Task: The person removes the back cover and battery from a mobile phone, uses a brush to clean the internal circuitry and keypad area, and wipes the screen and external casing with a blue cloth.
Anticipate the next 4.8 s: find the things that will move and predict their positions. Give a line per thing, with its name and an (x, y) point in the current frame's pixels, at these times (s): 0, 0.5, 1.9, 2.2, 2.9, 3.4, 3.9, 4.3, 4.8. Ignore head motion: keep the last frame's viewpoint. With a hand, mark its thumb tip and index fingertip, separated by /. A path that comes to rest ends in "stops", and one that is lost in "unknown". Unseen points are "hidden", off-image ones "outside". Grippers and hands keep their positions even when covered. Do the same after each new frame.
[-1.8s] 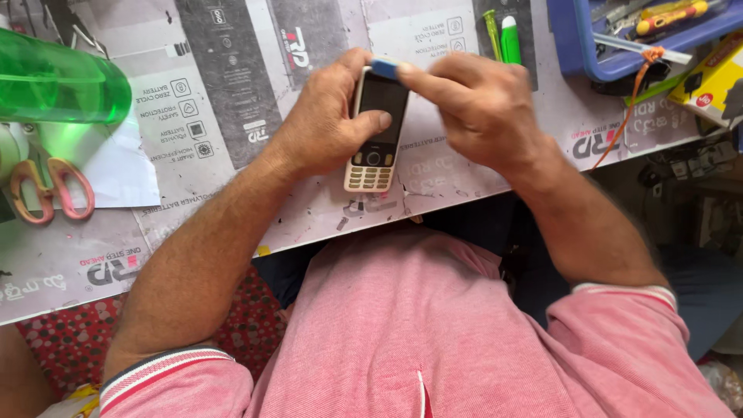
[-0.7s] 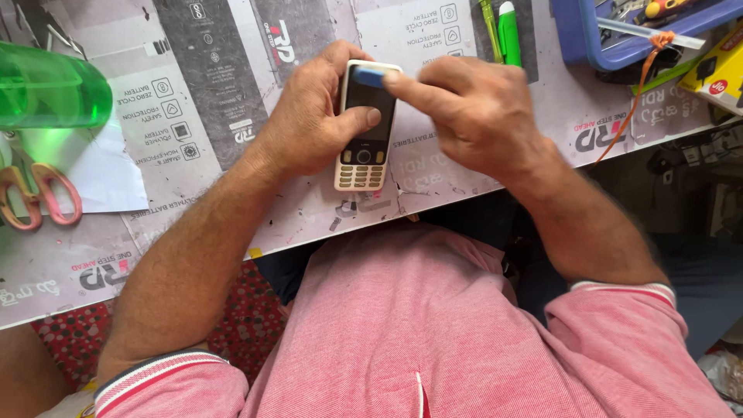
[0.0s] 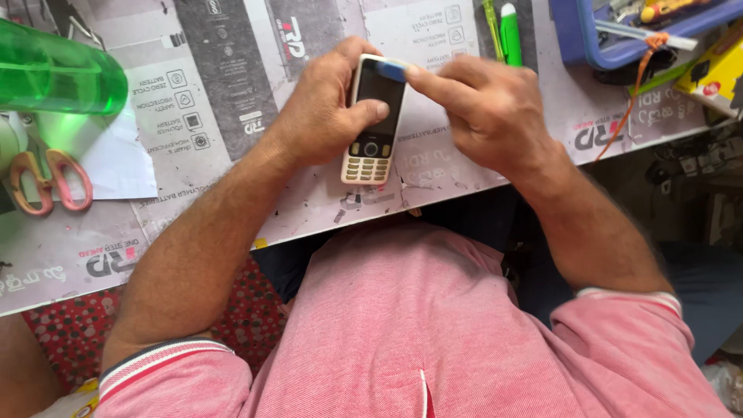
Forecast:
keypad mobile phone: (374, 120) (372, 121) (381, 110) (380, 110) (375, 113) (362, 120) (357, 117) (357, 122) (371, 89)
blue toothbrush: (447, 88) (437, 88) (421, 85) (420, 81) (491, 76) (539, 128) stops
left hand: (379, 108)/(376, 72) (382, 107)/(380, 69) (389, 101)/(388, 64) (388, 100)/(387, 61) (388, 106)/(391, 70) (375, 110)/(374, 66) (371, 115)/(372, 80) (372, 123)/(372, 88) (389, 143)/(376, 28)
right hand: (441, 87)/(403, 70) (444, 86)/(406, 71) (439, 90)/(406, 66) (444, 86)/(411, 66) (476, 74)/(471, 45) (396, 85)/(386, 82) (397, 93)/(386, 95) (397, 102)/(385, 98) (416, 67)/(408, 51)

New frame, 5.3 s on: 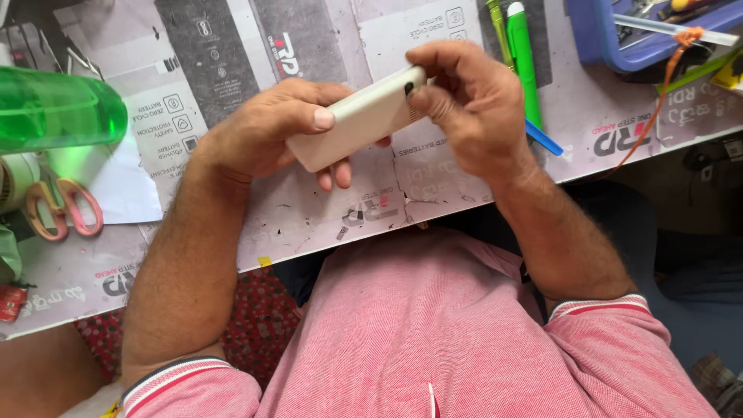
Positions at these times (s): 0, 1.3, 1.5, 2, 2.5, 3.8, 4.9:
keypad mobile phone: (358, 116) (363, 103) (364, 102) (362, 105) (363, 108) (366, 108) (372, 124)
white phone back cover: (358, 121) (363, 103) (364, 102) (362, 105) (363, 108) (366, 108) (372, 125)
left hand: (327, 115)/(378, 113) (316, 99)/(363, 99) (317, 98)/(362, 99) (318, 101)/(363, 101) (321, 106)/(365, 105) (327, 109)/(364, 105) (345, 139)/(369, 113)
right hand: (412, 88)/(414, 60) (445, 106)/(409, 36) (444, 106)/(411, 36) (435, 101)/(409, 36) (435, 103)/(409, 39) (411, 100)/(407, 48) (438, 83)/(416, 74)

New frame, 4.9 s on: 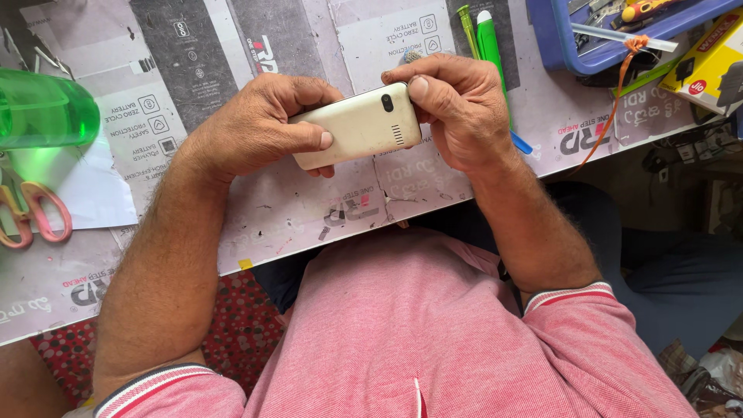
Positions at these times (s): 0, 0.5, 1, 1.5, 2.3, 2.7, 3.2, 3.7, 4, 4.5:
keypad mobile phone: (354, 125) (355, 123) (347, 97) (337, 88) (342, 97) (343, 78) (357, 65) (327, 78) (329, 72) (319, 60)
white phone back cover: (354, 127) (355, 124) (345, 97) (328, 90) (340, 99) (343, 73) (356, 58) (327, 75) (330, 70) (319, 60)
left hand: (328, 140)/(351, 115) (335, 143)/(352, 112) (317, 78)/(314, 42) (300, 82)/(307, 34) (296, 55)/(297, 44) (266, 63)/(299, 28) (250, 28)/(303, 38) (263, 40)/(293, 41) (276, 49)/(292, 33) (279, 51)/(282, 25)
right hand: (417, 85)/(396, 77) (416, 77)/(393, 78) (386, 130)/(353, 95) (356, 137)/(344, 66) (380, 130)/(335, 83) (417, 56)/(381, 45) (430, 36)/(377, 53) (399, 92)/(371, 46) (366, 118)/(377, 26) (379, 112)/(376, 65)

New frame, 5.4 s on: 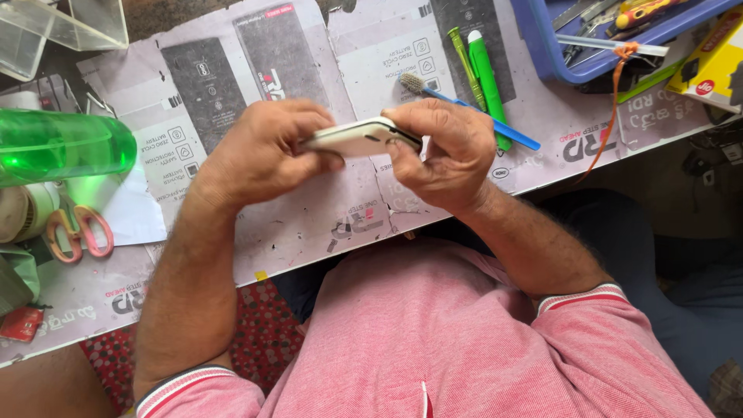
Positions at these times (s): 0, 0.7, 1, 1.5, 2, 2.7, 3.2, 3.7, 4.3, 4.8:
keypad mobile phone: (360, 135) (336, 168) (336, 142) (353, 130) (357, 148) (363, 133) (352, 134) (351, 130) (352, 130) (346, 128)
white phone back cover: (358, 140) (331, 172) (335, 147) (352, 140) (354, 155) (354, 138) (345, 138) (341, 138) (344, 146) (337, 146)
left hand: (335, 157)/(337, 143) (344, 199)/(352, 175) (334, 161)/(327, 146) (330, 146)/(327, 121) (332, 154)/(333, 128) (315, 107)/(335, 87) (324, 138)/(324, 101) (320, 135)/(329, 72) (312, 126)/(324, 69) (312, 123)/(325, 70)
right hand: (394, 139)/(392, 110) (342, 186)/(349, 173) (379, 155)/(382, 130) (388, 144)/(401, 129) (367, 163)/(363, 133) (382, 154)/(358, 111) (380, 149)/(353, 115) (368, 168)/(338, 111) (366, 172)/(339, 115) (360, 174)/(342, 112)

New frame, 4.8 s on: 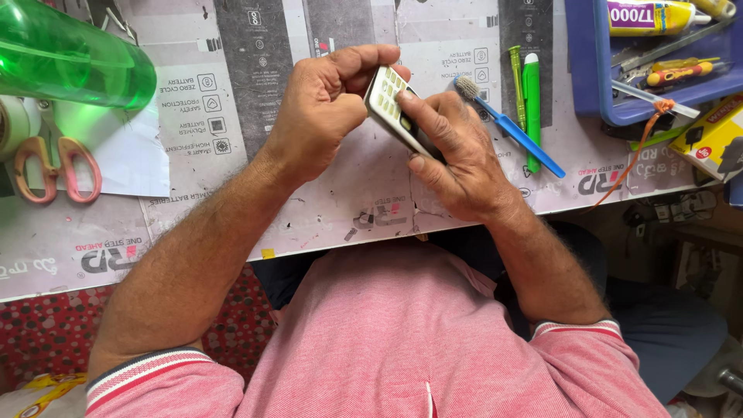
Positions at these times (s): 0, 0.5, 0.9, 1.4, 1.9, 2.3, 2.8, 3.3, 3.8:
keypad mobile phone: (404, 114) (413, 86) (403, 65) (402, 60) (396, 60) (448, 58) (415, 87) (395, 127) (395, 124)
white phone back cover: (396, 130) (403, 93) (395, 71) (391, 66) (382, 63) (339, 63) (305, 60) (266, 57) (266, 57)
left hand: (371, 100)/(393, 50) (390, 65)/(387, 13) (392, 52)/outside (389, 49)/(382, 2) (374, 44)/(369, 4) outside/(315, 19) unknown
right hand: (408, 164)/(406, 96) (423, 131)/(416, 66) (419, 109)/(413, 45) (426, 104)/(414, 35) (409, 95)/(408, 42) (487, 54)/(445, 26) (462, 90)/(413, 69) (425, 110)/(421, 65) (419, 80)/(418, 68)

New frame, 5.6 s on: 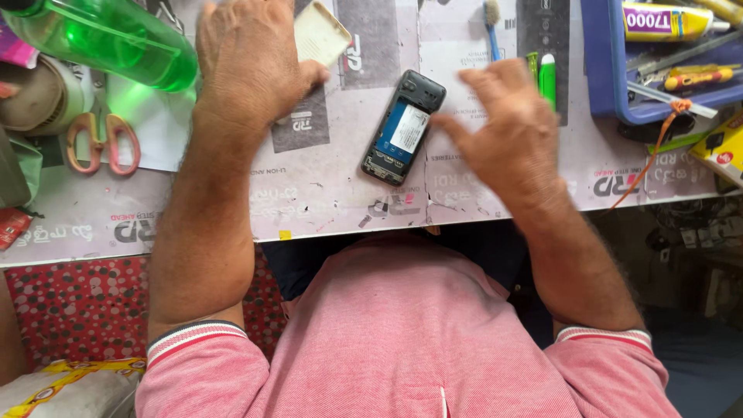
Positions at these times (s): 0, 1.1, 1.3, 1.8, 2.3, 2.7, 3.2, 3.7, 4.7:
keypad mobile phone: (403, 128) (415, 114) (451, 90) (452, 111) (452, 111) (452, 111) (452, 111) (452, 111) (470, 88)
white phone back cover: (311, 44) (347, 85) (349, 82) (367, 48) (412, 103) (395, 119) (383, 114) (382, 110) (378, 90)
left hand: (314, 67)/(291, 15) (303, 51)/(302, 54) (312, 38)/(317, 43) outside (350, 110)/(377, 80) (377, 131)/(399, 91) (378, 78)/(387, 85) (374, 75)/(381, 75) (360, 59)/(362, 63)
right hand: (434, 121)/(465, 76) (384, 170)/(398, 111) (402, 135)/(426, 86) (420, 100)/(410, 59) (472, 50)/(472, 29) (440, 64)/(447, 49) (437, 71)/(447, 61) (435, 71)/(443, 63) (428, 139)/(439, 106)

